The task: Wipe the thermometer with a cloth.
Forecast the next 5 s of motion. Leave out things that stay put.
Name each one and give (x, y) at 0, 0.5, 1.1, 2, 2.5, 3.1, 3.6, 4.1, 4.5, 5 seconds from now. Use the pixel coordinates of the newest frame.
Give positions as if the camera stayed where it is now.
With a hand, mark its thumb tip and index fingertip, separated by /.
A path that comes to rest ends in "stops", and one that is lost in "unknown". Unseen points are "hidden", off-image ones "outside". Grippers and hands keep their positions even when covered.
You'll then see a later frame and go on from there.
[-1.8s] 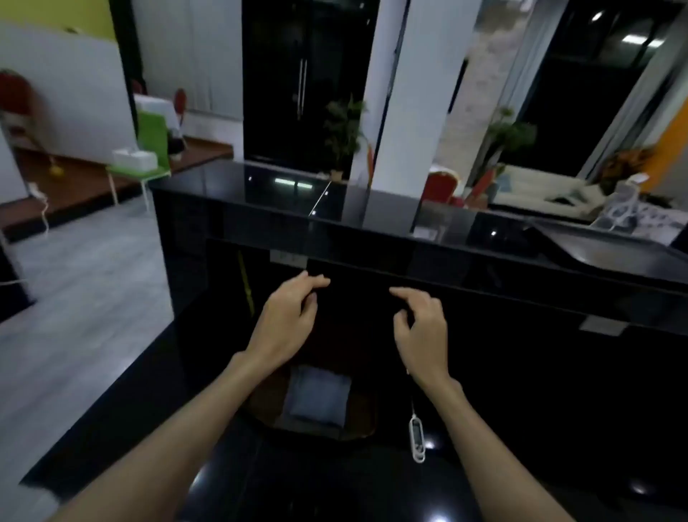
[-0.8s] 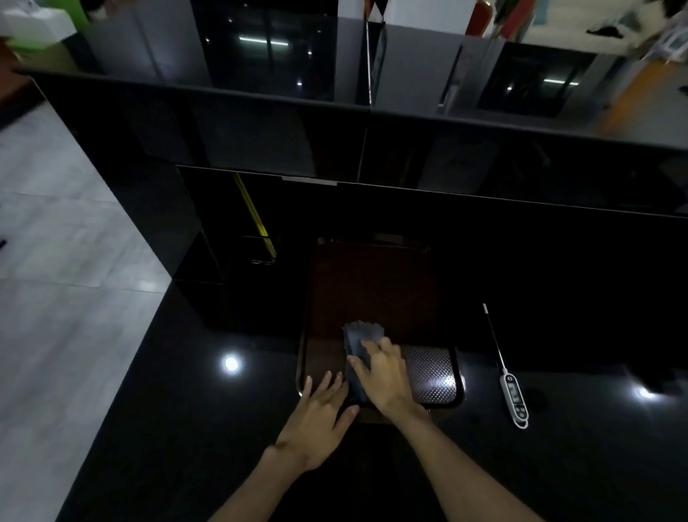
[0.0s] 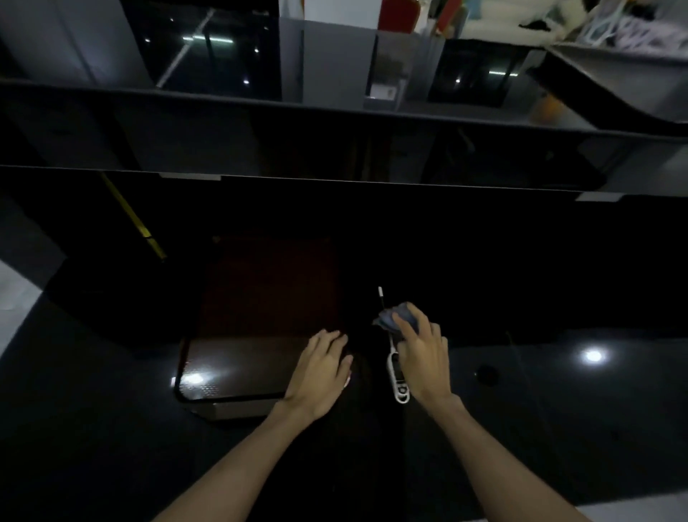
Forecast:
blue-grey cloth: (396, 320) (420, 331) (430, 334) (435, 351) (444, 332) (445, 322) (441, 334) (473, 292) (431, 364) (427, 362)
white digital probe thermometer: (396, 367) (396, 367) (404, 372) (426, 306) (437, 286) (432, 279) (428, 283) (420, 303) (412, 315) (415, 320)
left hand: (348, 352)/(345, 331) (395, 340)/(386, 347) (396, 336)/(391, 348) (424, 255)/(419, 273) (442, 233)/(435, 251) (435, 225)/(430, 243) (431, 224)/(429, 248) (430, 242)/(426, 262) (418, 255)/(414, 275) (421, 258)/(418, 281)
right hand: (404, 353)/(397, 320) (439, 354)/(425, 325) (449, 359)/(435, 325) (468, 380)/(433, 344) (475, 363)/(443, 320) (473, 352)/(442, 313) (466, 359)/(437, 331) (501, 327)/(473, 278) (458, 395)/(425, 359) (451, 396)/(420, 361)

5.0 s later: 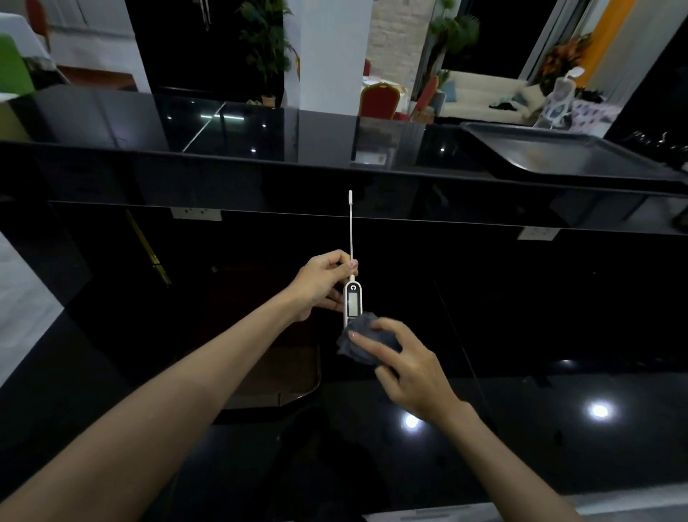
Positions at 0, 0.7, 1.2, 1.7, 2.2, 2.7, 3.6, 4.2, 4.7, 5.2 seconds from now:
blue-grey cloth: (367, 339) (374, 315) (367, 319) (371, 314) (375, 320) (369, 331) (365, 351) (354, 339) (349, 348) (353, 354)
white digital probe thermometer: (353, 302) (352, 296) (350, 292) (356, 290) (354, 308) (349, 304) (350, 300) (343, 305) (334, 312) (329, 319)
left hand: (357, 260)/(356, 276) (364, 261)/(354, 273) (355, 257)/(347, 269) (363, 258)/(355, 269) (368, 266)/(359, 278) (358, 263)/(348, 276) (355, 260)/(347, 271) (353, 267)/(344, 277) (342, 275)/(332, 285) (341, 283)/(331, 292)
right hand: (380, 360)/(356, 332) (389, 335)/(365, 304) (382, 340)/(356, 312) (384, 333)/(361, 304) (388, 340)/(364, 311) (382, 350)/(354, 328) (379, 372)/(352, 342) (365, 364)/(340, 335) (361, 373)/(338, 341) (376, 375)/(343, 342)

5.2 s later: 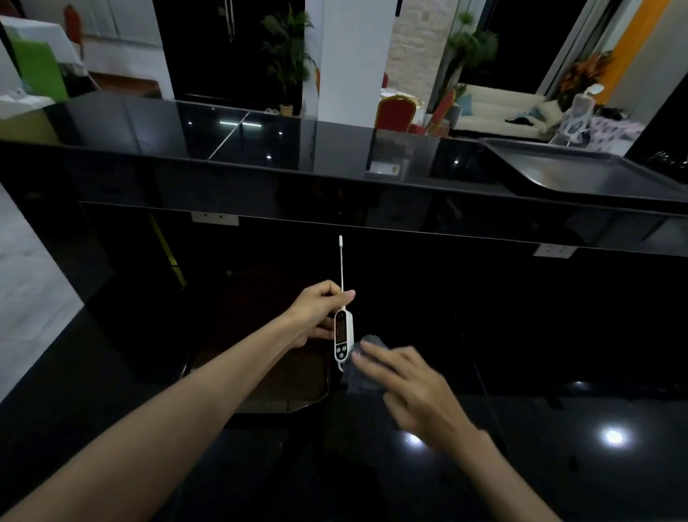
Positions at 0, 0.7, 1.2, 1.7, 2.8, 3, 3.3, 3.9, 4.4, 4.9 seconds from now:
blue-grey cloth: (367, 365) (382, 279) (379, 288) (393, 262) (388, 261) (380, 281) (386, 263) (365, 282) (340, 307) (346, 279)
white digital probe thermometer: (343, 328) (343, 372) (353, 359) (357, 354) (341, 354) (334, 345) (329, 344) (341, 356) (336, 350) (339, 347)
left hand: (356, 293)/(345, 302) (377, 332)/(367, 341) (358, 365)/(366, 353) (362, 364)/(367, 345) (356, 377)/(347, 346) (348, 361)/(337, 332) (341, 356)/(331, 327) (344, 364)/(355, 347) (340, 352)/(352, 335) (342, 350)/(353, 333)
right hand: (389, 387)/(357, 352) (394, 316)/(377, 285) (392, 308)/(372, 282) (401, 288)/(385, 261) (394, 284)/(380, 257) (388, 310)/(371, 280) (393, 289)/(379, 260) (391, 296)/(368, 270) (367, 332)/(339, 312) (352, 295)/(346, 258)

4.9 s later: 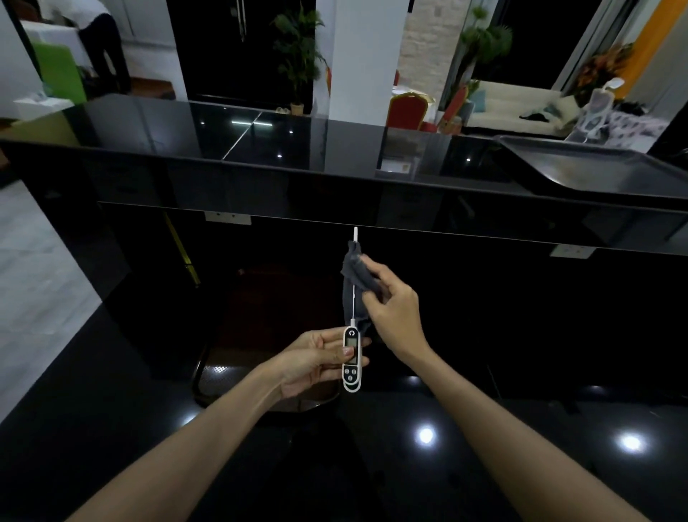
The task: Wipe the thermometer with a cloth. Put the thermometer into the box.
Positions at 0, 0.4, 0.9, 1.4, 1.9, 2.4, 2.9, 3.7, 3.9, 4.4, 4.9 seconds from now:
blue-grey cloth: (359, 280) (373, 248) (316, 328) (257, 350) (254, 351) (265, 364) stops
white digital probe thermometer: (351, 348) (352, 365) (313, 363) (212, 379) (233, 378) (379, 439) (389, 448) stops
left hand: (355, 351)/(366, 334) (355, 367)/(365, 349) (318, 362)/(319, 351) (216, 374)/(220, 371) (236, 375)/(234, 367) (384, 441)/(380, 426) (396, 450)/(381, 433) (157, 477)/(163, 451) (157, 476)/(170, 443) (155, 471)/(170, 440) (149, 471)/(167, 440)
right hand: (365, 296)/(359, 258) (387, 272)/(379, 237) (330, 342)/(312, 324) (259, 371)/(251, 353) (258, 359)/(262, 331) (401, 410)/(410, 387) (416, 439)/(421, 411) outside outside outside outside

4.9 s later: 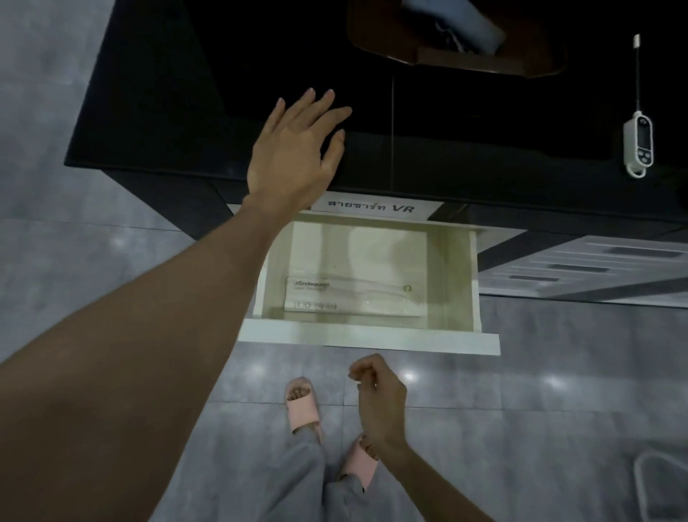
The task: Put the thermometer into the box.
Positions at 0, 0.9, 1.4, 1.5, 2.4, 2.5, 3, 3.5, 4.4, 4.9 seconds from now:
white digital probe thermometer: (640, 136) (640, 136) (640, 136) (640, 136) (640, 136) (640, 136) (644, 129) (578, 109) (355, 127) (336, 93)
white cardboard backing of the thermometer box: (353, 297) (358, 304) (477, 119) (478, 98) (563, 32) (563, 32) (563, 32) (563, 32) (453, 149) (559, 85)
clear plastic cover of the thermometer box: (350, 296) (355, 304) (466, 122) (463, 105) outside (494, 13) (526, 109) (507, 65) (297, 78) (260, 42)
left hand: (337, 129)/(343, 102) (341, 127)/(342, 108) (346, 48)/(334, 31) (409, 102)/(393, 68) (499, 20)/(444, 39) outside/(490, 22) (527, 73)/(512, 92) (509, 56)/(509, 73) (279, 58)/(290, 70) (318, 57)/(272, 57)
right hand: (369, 378)/(354, 372) (373, 291)/(369, 297) (485, 110)/(473, 102) (469, 102)/(458, 97) (525, 110)/(534, 44) (538, 120)/(521, 66) (629, 129)/(675, 132) (573, 119)/(586, 85) (436, 217)/(429, 142) (564, 75)/(564, 12)

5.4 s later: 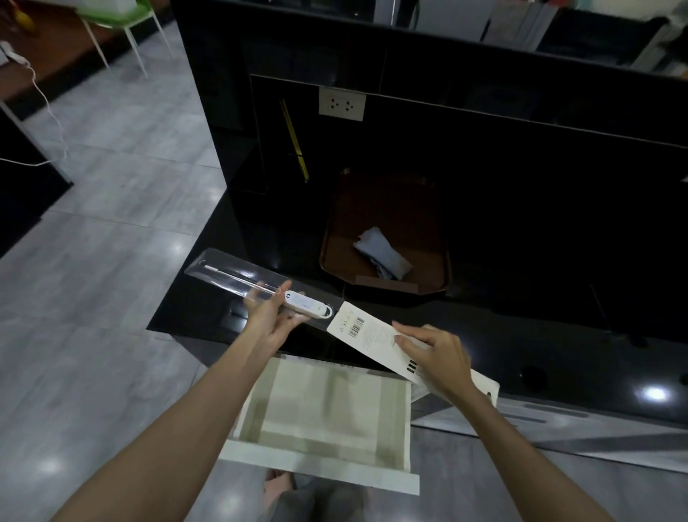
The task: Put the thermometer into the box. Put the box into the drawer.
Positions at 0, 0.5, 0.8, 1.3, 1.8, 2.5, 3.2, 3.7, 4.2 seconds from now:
white digital probe thermometer: (302, 302) (301, 297) (269, 288) (301, 297) (335, 307) (345, 385) (338, 446) stops
white cardboard backing of the thermometer box: (406, 354) (384, 345) (358, 322) (322, 311) (324, 298) (318, 352) (319, 433) (310, 442) (310, 442)
clear plastic cover of the thermometer box: (263, 288) (290, 290) (272, 285) (304, 308) (322, 297) (317, 350) (318, 433) (308, 442) (308, 442)
left hand: (289, 293)/(275, 286) (337, 322)/(311, 293) (316, 309)/(294, 289) (327, 312)/(323, 298) (316, 293)/(319, 294) (280, 329)/(259, 307) (323, 366)/(317, 324) (315, 350)/(316, 322) (315, 350)/(317, 322)
right hand: (399, 335)/(393, 321) (377, 325)/(375, 309) (377, 359)/(389, 302) (371, 353)/(378, 290) (374, 310)/(366, 310) (347, 364)/(341, 366) (336, 432)/(337, 437) (310, 466)/(311, 437) (311, 508)/(315, 464)

